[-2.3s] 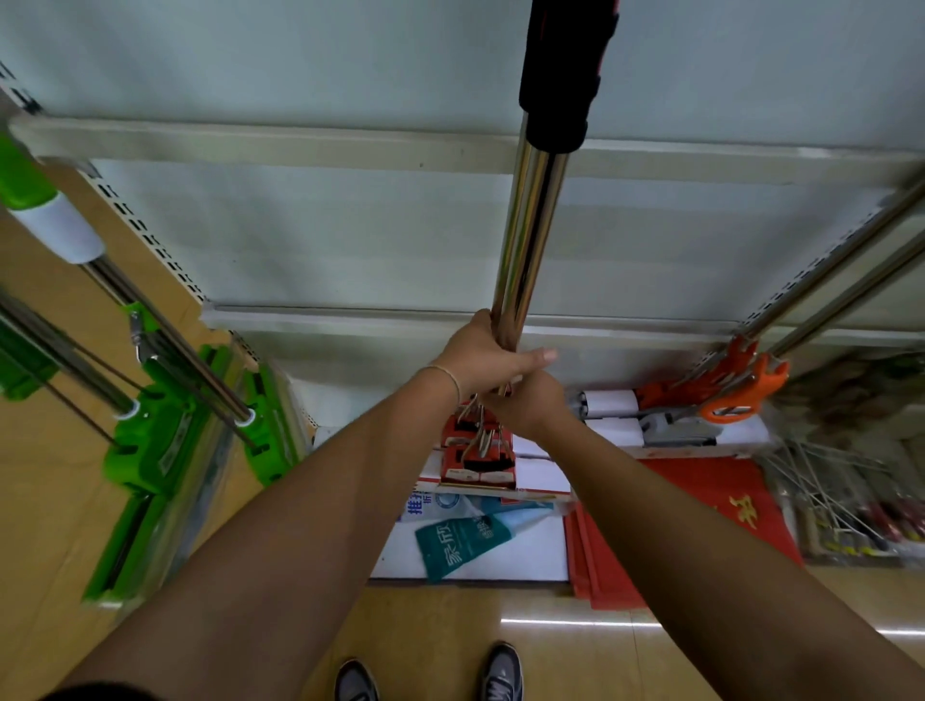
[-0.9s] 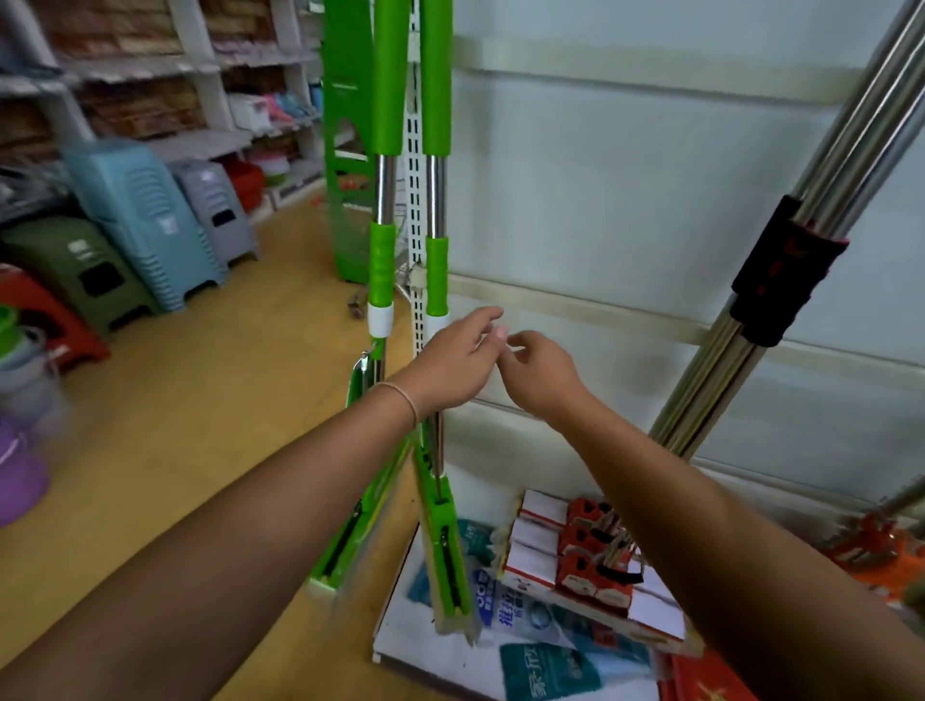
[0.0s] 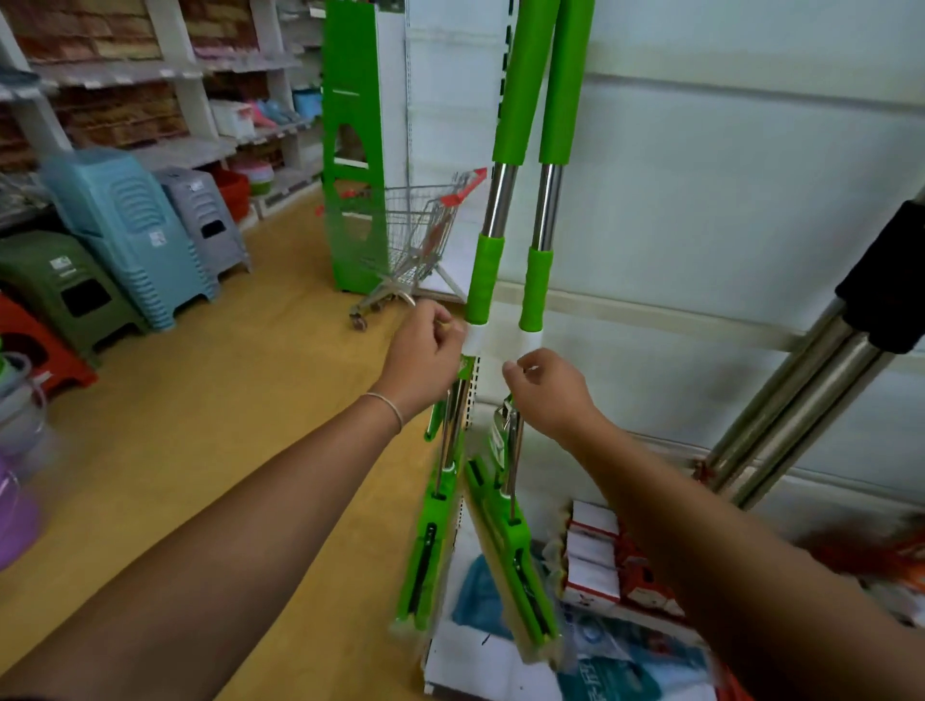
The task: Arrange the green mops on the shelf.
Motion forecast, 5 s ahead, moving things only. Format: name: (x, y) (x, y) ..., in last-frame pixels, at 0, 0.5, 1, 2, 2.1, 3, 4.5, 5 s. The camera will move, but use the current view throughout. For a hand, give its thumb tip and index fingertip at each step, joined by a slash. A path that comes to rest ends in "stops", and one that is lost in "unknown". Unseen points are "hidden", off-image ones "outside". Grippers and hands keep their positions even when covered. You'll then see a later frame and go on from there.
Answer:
green sponge mop: (474, 335) (477, 341) (476, 351) (479, 362) (474, 361) (433, 355) (435, 377) (438, 378)
green sponge mop: (529, 343) (527, 343) (531, 350) (532, 355) (530, 355) (507, 329) (501, 313) (506, 313)
left hand: (458, 324)/(452, 324) (480, 360)/(471, 339) (482, 382)/(480, 360) (466, 401)/(465, 394) (462, 399)/(458, 398) (409, 391)/(407, 390) (412, 419)/(402, 417) (416, 414)/(410, 417)
right hand: (508, 360)/(518, 365) (492, 372)/(521, 377) (492, 402)/(524, 392) (480, 420)/(501, 420) (478, 422)/(498, 419) (463, 406)/(479, 395) (464, 376)/(482, 374) (474, 373)/(496, 370)

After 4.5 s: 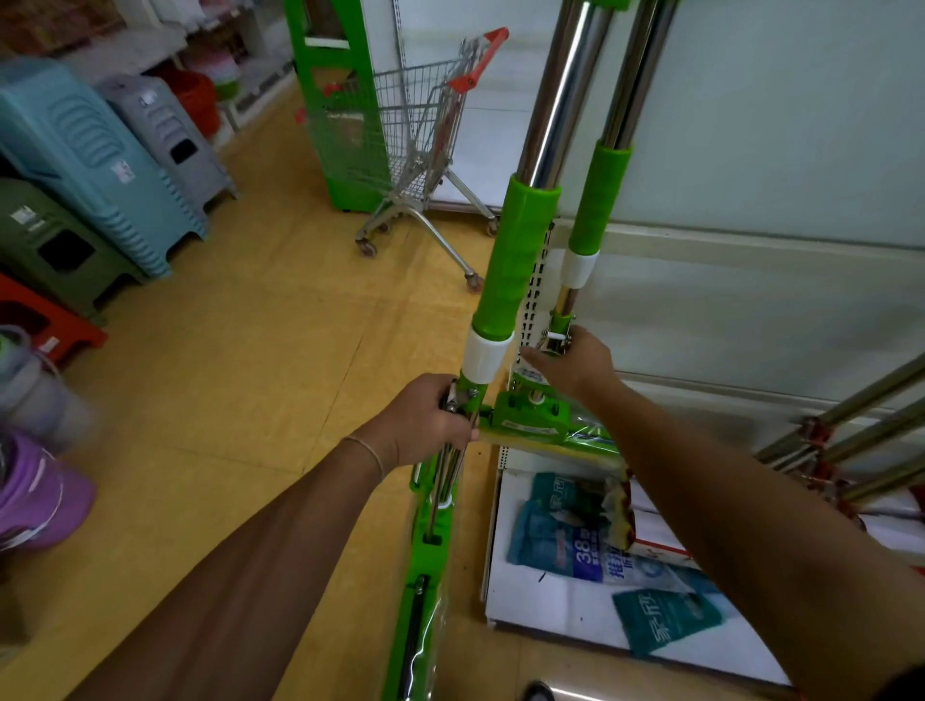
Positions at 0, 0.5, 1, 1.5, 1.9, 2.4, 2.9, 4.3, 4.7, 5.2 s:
green sponge mop: (486, 354) (492, 358) (506, 355) (532, 351) (538, 343) (547, 339) (556, 335) (594, 298) (615, 287) (614, 287)
green sponge mop: (578, 269) (585, 269) (591, 276) (612, 274) (612, 274) (612, 274) (612, 274) hidden hidden hidden
left hand: (475, 439)/(458, 427) (482, 440)/(468, 428) (489, 445)/(485, 432) (518, 437)/(516, 428) (530, 424)/(524, 412) (556, 373)/(565, 345) (578, 368)/(582, 347) (619, 300)/(585, 289) (655, 237)/(609, 229) (655, 226)/(606, 200)
right hand: (523, 349)/(544, 341) (534, 343)/(561, 334) (537, 392)/(557, 368) (458, 476)/(482, 435) (478, 464)/(502, 452) (489, 469)/(508, 438) (532, 474)/(523, 433) (537, 377)/(571, 352) (564, 354)/(630, 322) (561, 354)/(615, 323)

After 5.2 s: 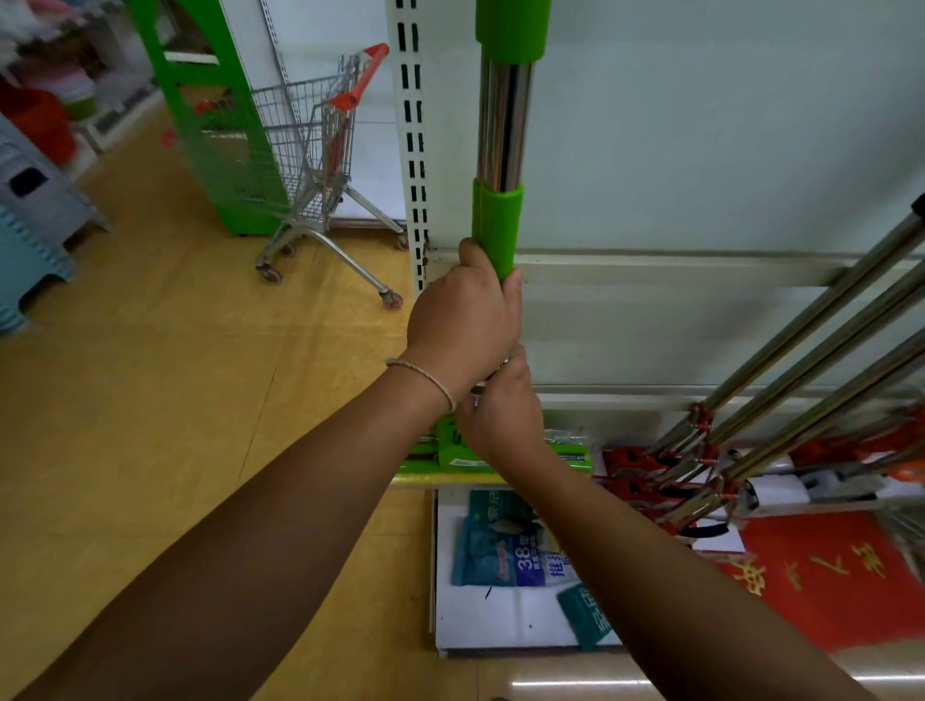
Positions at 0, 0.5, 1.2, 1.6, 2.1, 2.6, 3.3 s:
green sponge mop: (494, 318) (493, 310) (479, 296) (480, 303) (474, 318) (483, 306) (485, 310)
left hand: (516, 261)/(469, 235) (538, 170)/(485, 163) (506, 79)/(491, 58) (508, 80)/(490, 54) (529, 201)/(481, 192) (505, 210)/(486, 201) (511, 266)/(474, 276)
right hand: (457, 388)/(507, 348) (455, 309)/(485, 279) (454, 246)/(484, 221) (440, 252)/(475, 223) outside outside (453, 116)/(497, 143)

